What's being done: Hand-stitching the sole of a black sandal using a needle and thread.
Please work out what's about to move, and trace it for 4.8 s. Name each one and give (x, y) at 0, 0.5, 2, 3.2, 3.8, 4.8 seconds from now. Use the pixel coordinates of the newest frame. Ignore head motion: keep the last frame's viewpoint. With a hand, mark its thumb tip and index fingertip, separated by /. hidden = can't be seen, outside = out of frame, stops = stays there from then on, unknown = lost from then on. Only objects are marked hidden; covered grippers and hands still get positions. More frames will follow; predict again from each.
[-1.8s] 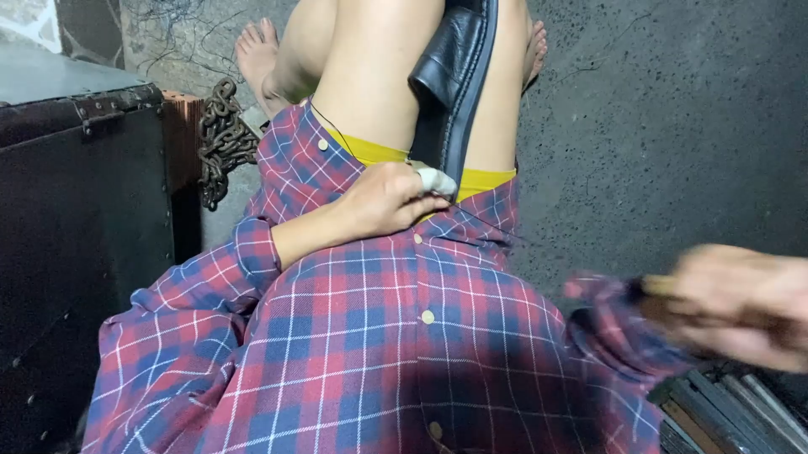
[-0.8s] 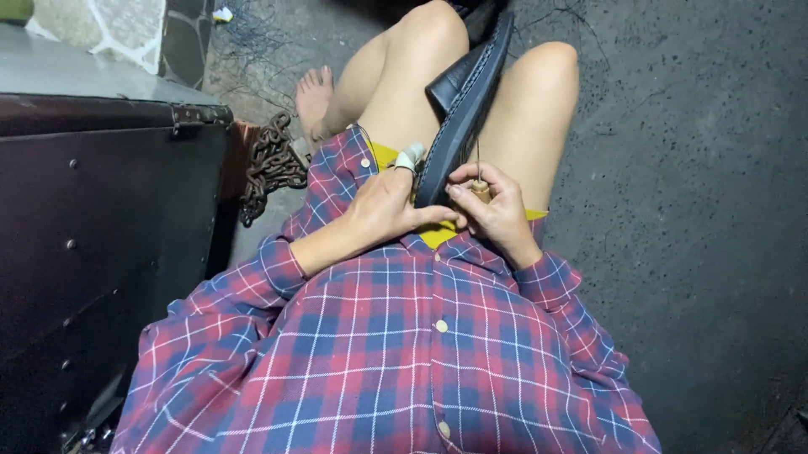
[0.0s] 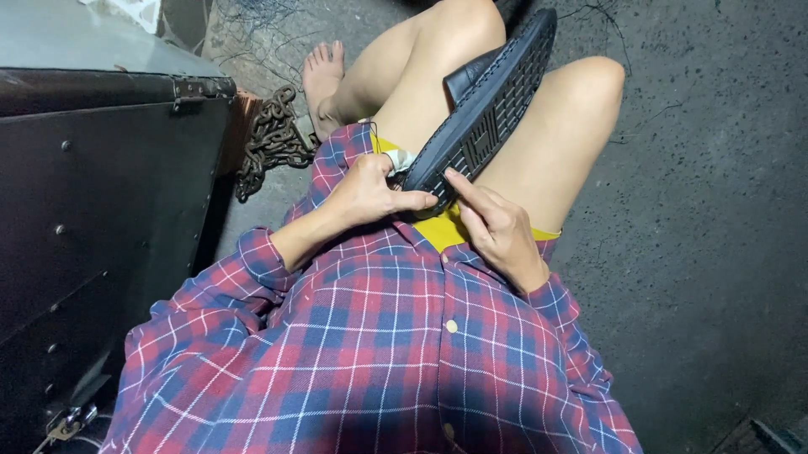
black slide sandal: (482, 111) (487, 111) (503, 111) (502, 116) (500, 113) (507, 122)
wooden-handled stitching awl: (462, 202) (464, 202) (475, 205) (480, 211) (471, 202) (485, 219)
left hand: (434, 202)/(428, 172) (440, 209)/(432, 180) (461, 232)/(426, 219) (455, 232)/(427, 217) (456, 225)/(420, 217) (394, 202)/(381, 199)
right hand: (463, 204)/(445, 175) (469, 208)/(451, 179) (471, 209)/(463, 191) (476, 218)/(466, 200) (468, 203)/(461, 191) (468, 216)/(472, 206)

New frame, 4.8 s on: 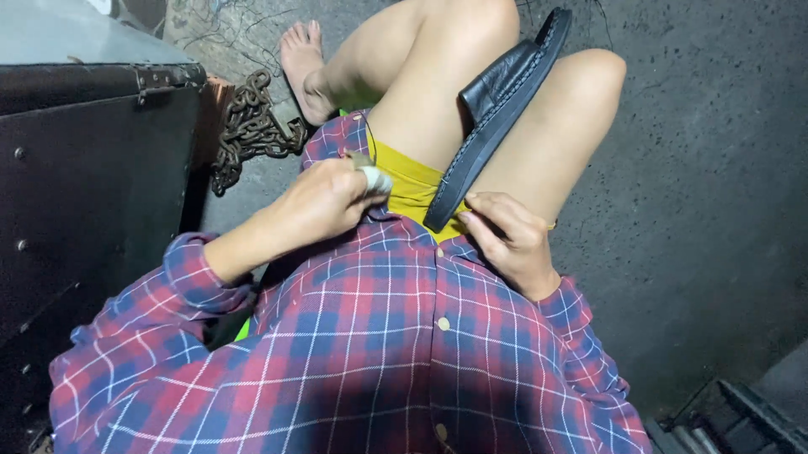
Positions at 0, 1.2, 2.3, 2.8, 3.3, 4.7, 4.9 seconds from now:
black slide sandal: (499, 116) (503, 105) (486, 100) (494, 110) (490, 107) (499, 120) (499, 120)
wooden-handled stitching awl: (477, 216) (473, 211) (507, 220) (512, 218) (514, 213) (702, 276) (530, 231)
black thread: hidden hidden (470, 201) (470, 196) (474, 199) (500, 211) (482, 205)
left hand: (384, 200)/(370, 197) (434, 211)/(437, 209) (416, 191)/(452, 200) (467, 231)/(484, 144) (463, 229)/(461, 124) (436, 200)/(443, 156) (424, 182)/(418, 170)
right hand: (460, 213)/(465, 203) (470, 219)/(464, 204) (515, 238)/(497, 207) (515, 225)/(510, 215) (520, 219)/(514, 211) (678, 269)/(689, 272) (506, 216)/(508, 206)

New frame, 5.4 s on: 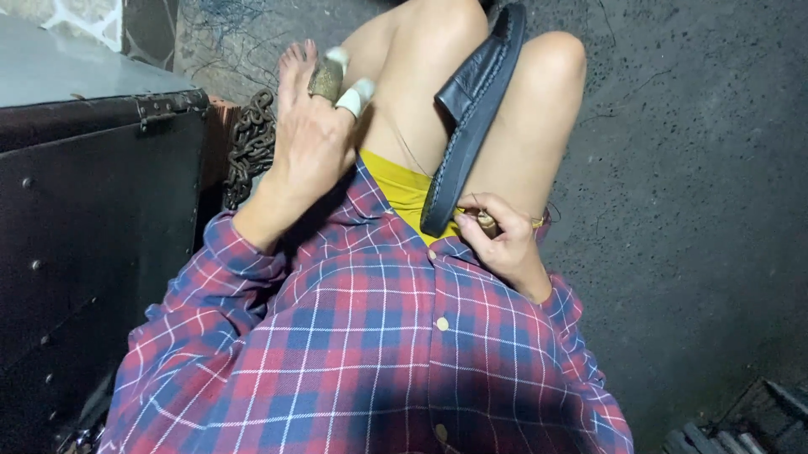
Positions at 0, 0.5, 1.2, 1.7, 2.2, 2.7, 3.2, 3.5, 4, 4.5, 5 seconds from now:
black slide sandal: (475, 116) (463, 102) (457, 105) (466, 103) (474, 110) (477, 112) (482, 115) (482, 115) (482, 115) (482, 115) (462, 108)
wooden-handled stitching awl: (484, 221) (487, 216) (456, 205) (458, 204) (451, 206) (454, 203) (469, 207) (478, 210) (477, 211) (477, 213) (492, 215)
black thread: (407, 149) (527, 210) (527, 210) (527, 210) (527, 210) (527, 210) (420, 155) (424, 186) (422, 205) (410, 144) (487, 198)
left hand: (355, 110)/(366, 86) (446, 216)/(411, 186) (419, 208)/(406, 196) (431, 229)/(406, 210) (435, 237)/(402, 222) (436, 235)/(401, 221) (339, 150)/(324, 127) (422, 203)/(405, 184) (416, 215)/(419, 208) (416, 186)/(446, 170) (409, 197)/(436, 166)
right hand: (456, 218)/(456, 204) (481, 213)/(470, 178) (464, 215)/(441, 183) (474, 219)/(446, 186) (448, 209)/(440, 191) (441, 202)/(443, 192) (452, 211)/(455, 200) (462, 212)/(465, 199) (465, 211)/(464, 200) (468, 212)/(463, 204) (502, 226)/(477, 197)

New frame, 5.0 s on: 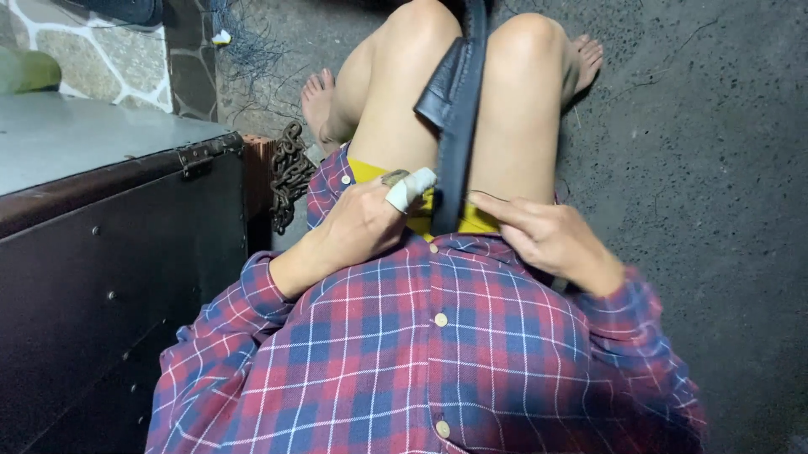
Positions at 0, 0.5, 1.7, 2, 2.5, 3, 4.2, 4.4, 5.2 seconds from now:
black slide sandal: (454, 111) (444, 105) (455, 96) (454, 95) (466, 105) (497, 109) outside outside outside
wooden-handled stitching awl: (495, 212) (532, 213) (516, 211) (489, 211) (517, 192) (556, 204) outside outside outside
black thread: (490, 195) (484, 197) (548, 161) (534, 186) (530, 123) hidden outside outside hidden
left hand: (410, 205)/(429, 172) (455, 227)/(436, 130) (450, 221)/(431, 131) (427, 204)/(405, 131) (450, 213)/(433, 145) (480, 230)/(496, 164) outside outside outside
right hand: (507, 222)/(477, 196) (533, 221)/(518, 209) (482, 202)/(492, 174) (459, 219)/(460, 214) (502, 178)/(508, 196) (504, 202)/(540, 169) outside outside outside

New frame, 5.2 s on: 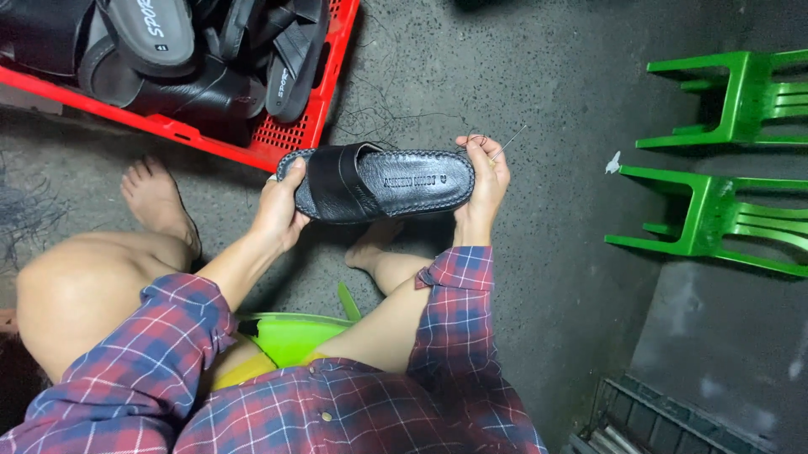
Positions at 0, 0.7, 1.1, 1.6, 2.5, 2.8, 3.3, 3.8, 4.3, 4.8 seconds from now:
black slide sandal: (376, 183) (376, 181) (378, 178) (371, 152) (314, 132) (308, 122) (309, 110) (300, 125) outside outside
wooden-handled stitching awl: (492, 161) (493, 159) (497, 159) (487, 160) (436, 172) (433, 173) (421, 186) (427, 179) (408, 147) (400, 156)
left hand: (302, 158)/(300, 171) (304, 152)/(301, 166) (302, 149)/(299, 159) (293, 135)/(289, 139) (211, 69)/(208, 72) (201, 62)/(200, 67) (188, 43)/(193, 41) (210, 93)/(208, 79) outside outside
right hand: (469, 142)/(473, 139) (467, 140)/(473, 137) (471, 138)/(478, 135) (476, 138)/(486, 134) (420, 152)/(423, 139) (417, 147)/(420, 136) (414, 146)/(415, 127) (413, 134)/(413, 121) (379, 139)/(376, 124) (376, 145)/(375, 129)

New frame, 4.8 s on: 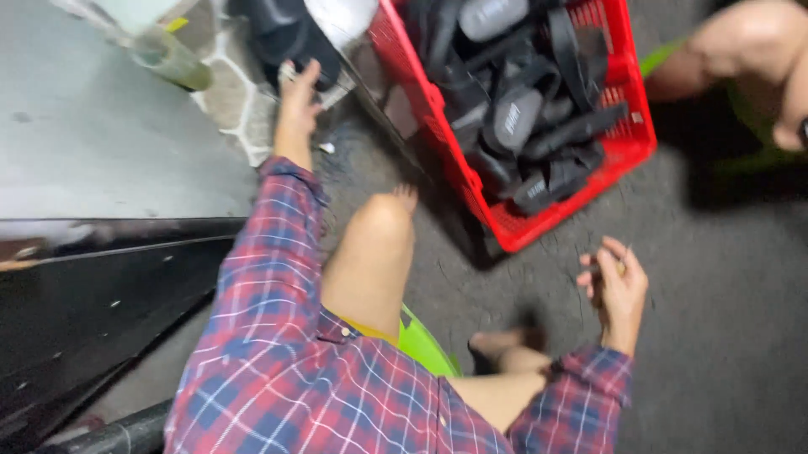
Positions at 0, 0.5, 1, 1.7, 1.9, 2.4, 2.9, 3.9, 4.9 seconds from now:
black slide sandal: (280, 32) (274, 10) (274, 10) (274, 10) (274, 10) (274, 10) (274, 10) hidden hidden
wooden-handled stitching awl: (614, 271) (684, 303) (704, 362) (692, 330) (702, 343) (703, 390) (630, 358) (642, 352) (631, 341)
black slide sandal: hidden hidden hidden (542, 231) (546, 271) (591, 278) (533, 249) (575, 269) (587, 272)
left hand: (316, 62)/(295, 61) (518, 253)/(539, 232) (523, 249)/(532, 243) (533, 241)/(523, 240) (545, 280)/(563, 270) (604, 282)/(621, 272) (545, 260)/(562, 238) (562, 260)/(578, 232) (562, 234)/(577, 221)
right hand: (601, 251)/(604, 242) (688, 276)/(691, 266) (711, 342)/(719, 332) (686, 311)/(691, 300) (703, 321)/(711, 315) (731, 377)/(733, 367) (616, 330)/(629, 330) (628, 324)/(644, 322) (618, 313)/(626, 308)

